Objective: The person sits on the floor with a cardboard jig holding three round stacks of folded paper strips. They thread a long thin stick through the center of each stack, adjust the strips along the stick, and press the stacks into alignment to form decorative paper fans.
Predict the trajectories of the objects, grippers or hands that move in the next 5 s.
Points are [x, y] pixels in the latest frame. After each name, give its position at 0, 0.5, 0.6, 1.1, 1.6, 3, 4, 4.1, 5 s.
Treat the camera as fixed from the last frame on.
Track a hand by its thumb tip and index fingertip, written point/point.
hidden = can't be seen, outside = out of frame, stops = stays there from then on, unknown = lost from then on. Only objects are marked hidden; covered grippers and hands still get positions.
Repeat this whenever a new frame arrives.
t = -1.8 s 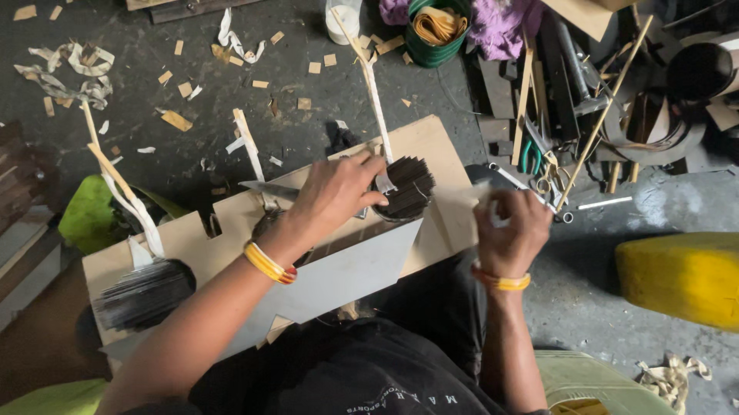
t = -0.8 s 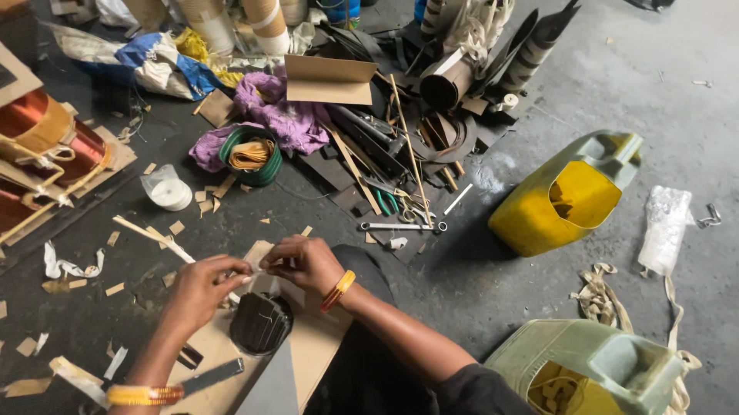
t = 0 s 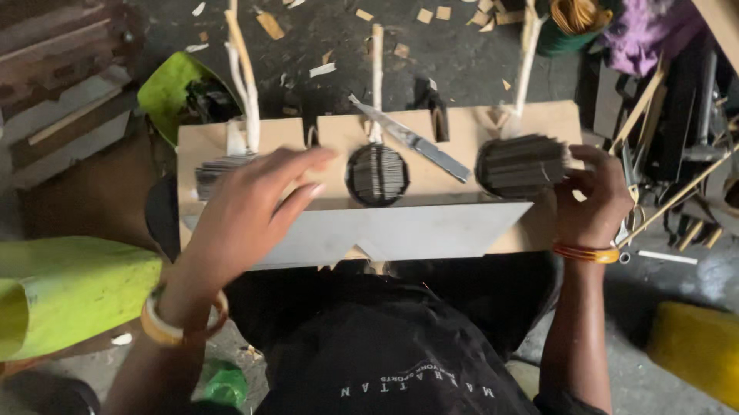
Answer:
knife with dark handle: [411, 139] [411, 139] [411, 139] [432, 150] [468, 184] [561, 184] stops
thin grey notched metal sheet: [364, 228] [364, 228] [364, 228] [364, 228] [364, 228] [385, 239] [375, 226] [371, 219] [354, 225]
left hand: [317, 191]/[332, 153] [354, 256]/[342, 211] [365, 252]/[346, 198] [396, 224]/[374, 169] [373, 221]/[373, 171] [358, 261]/[345, 199] [321, 225]/[336, 188] [320, 228]/[331, 184] [305, 234]/[311, 200]
right hand: [557, 182]/[572, 156] [630, 149]/[644, 128] [540, 162]/[549, 140] [456, 180]/[456, 155] [533, 196]/[521, 177] [571, 217]/[580, 182] [392, 259]/[395, 243] [372, 268]/[379, 237] [471, 237]/[516, 224]

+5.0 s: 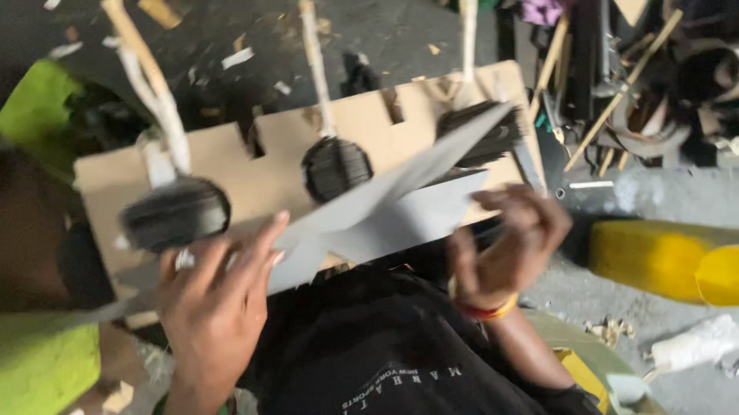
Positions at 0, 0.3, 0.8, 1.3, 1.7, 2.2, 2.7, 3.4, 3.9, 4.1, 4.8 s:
thin grey notched metal sheet: [318, 225] [328, 220] [361, 149] [363, 141] [372, 139] [358, 143] [344, 143] [342, 145] [347, 152] [350, 158] [349, 164]
left hand: [279, 256]/[278, 218] [273, 236]/[298, 211] [327, 158]/[358, 127] [335, 152]/[366, 115] [340, 154]/[381, 119] [339, 151]/[366, 115] [313, 158]/[334, 132] [315, 156]/[332, 130] [325, 166]/[334, 137] [325, 171]/[334, 147] [322, 165]/[328, 148]
right hand: [456, 219]/[501, 199] [535, 140]/[551, 111] [507, 132]/[514, 122] [505, 133]/[512, 115] [501, 132]/[508, 112] [556, 101]/[562, 71] [532, 98]/[517, 95] [531, 106]/[515, 100] [535, 109]/[520, 102] [537, 114]/[523, 109] [536, 111]/[519, 110]

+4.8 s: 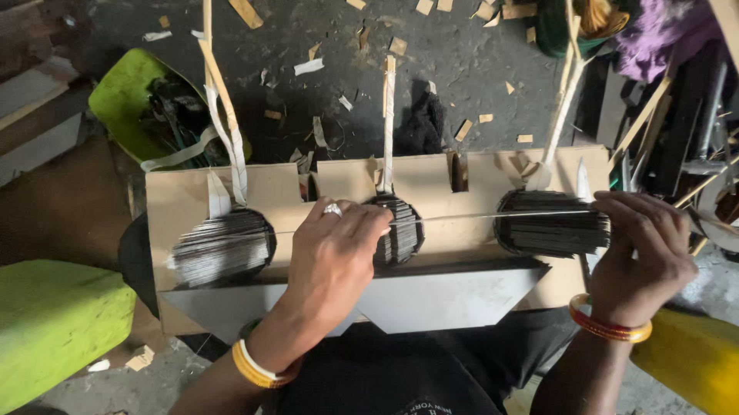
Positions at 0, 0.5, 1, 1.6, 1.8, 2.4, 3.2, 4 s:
thin grey notched metal sheet: [398, 221] [391, 211] [384, 206] [382, 221] stops
thin grey notched metal sheet: [372, 295] [372, 295] [372, 295] [372, 295] [365, 285] [365, 289] [373, 253] [366, 238]
left hand: [371, 221]/[382, 207] [366, 214]/[377, 203] [359, 203]/[360, 202] [345, 259]/[335, 229] [357, 308]/[338, 254] [360, 309]/[339, 264] [173, 242]/[158, 239] [166, 238]/[150, 233]
right hand: [617, 208]/[598, 203] [592, 207]/[584, 198] [573, 200]/[559, 192] [461, 277]/[466, 248] [386, 317]/[397, 260] [392, 313]/[403, 264] [409, 251]/[427, 242] [399, 236]/[413, 221]

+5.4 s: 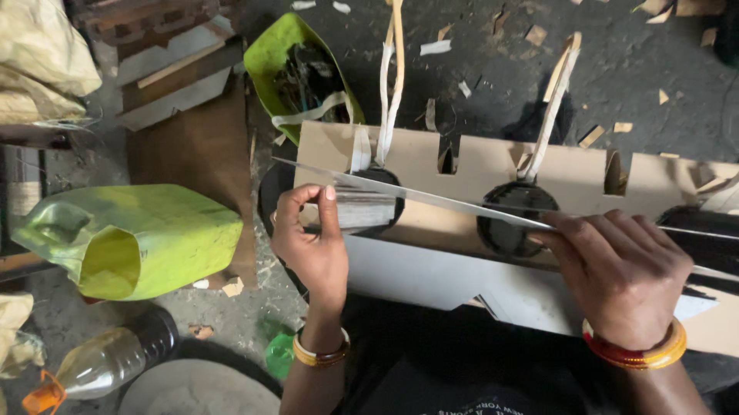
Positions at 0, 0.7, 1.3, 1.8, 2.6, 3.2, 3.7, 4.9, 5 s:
thin grey notched metal sheet: [508, 218] [509, 215] [514, 220] [508, 222] [520, 211] [524, 207] [524, 210] [522, 201] [519, 201]
left hand: [329, 190]/[321, 195] [334, 188]/[325, 188] [331, 189]/[323, 187] [332, 192]/[325, 185] [324, 194]/[295, 187] [338, 188]/[331, 188] [344, 192]/[335, 193] [361, 185]/[366, 178] [372, 182]/[372, 183]
right hand: [539, 237]/[557, 218] [527, 231]/[545, 217] [525, 234]/[543, 218] [520, 233]/[538, 218] [541, 221]/[548, 203] [595, 220]/[609, 210] [613, 222]/[625, 216] [649, 224]/[634, 207] [651, 228]/[637, 213]

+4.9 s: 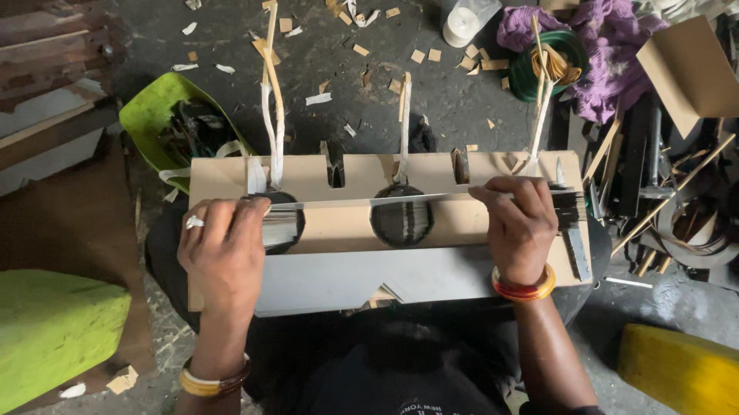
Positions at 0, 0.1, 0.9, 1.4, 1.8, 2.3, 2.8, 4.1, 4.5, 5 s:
thin grey notched metal sheet: [383, 267] [383, 267] [383, 267] [384, 265] [373, 268] [381, 261] [433, 196] [442, 208] [411, 205] [406, 206]
left hand: [261, 208]/[264, 200] [271, 204]/[271, 204] [344, 251]/[340, 210] [374, 298]/[355, 242] [369, 293]/[350, 238] [332, 268]/[350, 249] [381, 205]/[419, 179] [405, 217]/[439, 190] [389, 216]/[398, 196] [383, 211]/[393, 190]
right hand: [490, 199]/[475, 187] [492, 202]/[479, 191] [453, 245]/[453, 214] [411, 290]/[411, 244] [393, 289]/[407, 241] [504, 274]/[494, 254] [601, 184]/[593, 175] [620, 196]/[601, 188] [598, 210]/[590, 198] [594, 218]/[588, 215]

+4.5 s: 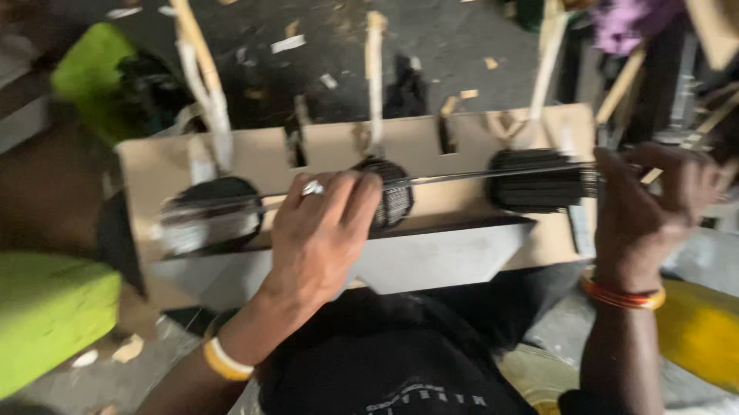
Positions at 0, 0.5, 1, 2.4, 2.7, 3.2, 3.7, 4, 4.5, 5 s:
thin grey notched metal sheet: [387, 183] [382, 183] [380, 184] [377, 176] [377, 177] [376, 173] [371, 177] stops
left hand: [359, 201]/[367, 178] [353, 195]/[360, 172] [349, 199]/[356, 176] [303, 188]/[309, 186] [312, 188]/[310, 196] [322, 190]/[321, 188] [348, 284]/[323, 227] stops
right hand: [608, 176]/[599, 163] [601, 183]/[596, 180] [593, 185]/[586, 180] [543, 165]/[538, 166] [543, 165]/[539, 163] [540, 163]/[537, 161] [386, 280]/[390, 223] [387, 278]/[390, 227] [392, 285]/[400, 226] [387, 282]/[385, 222]

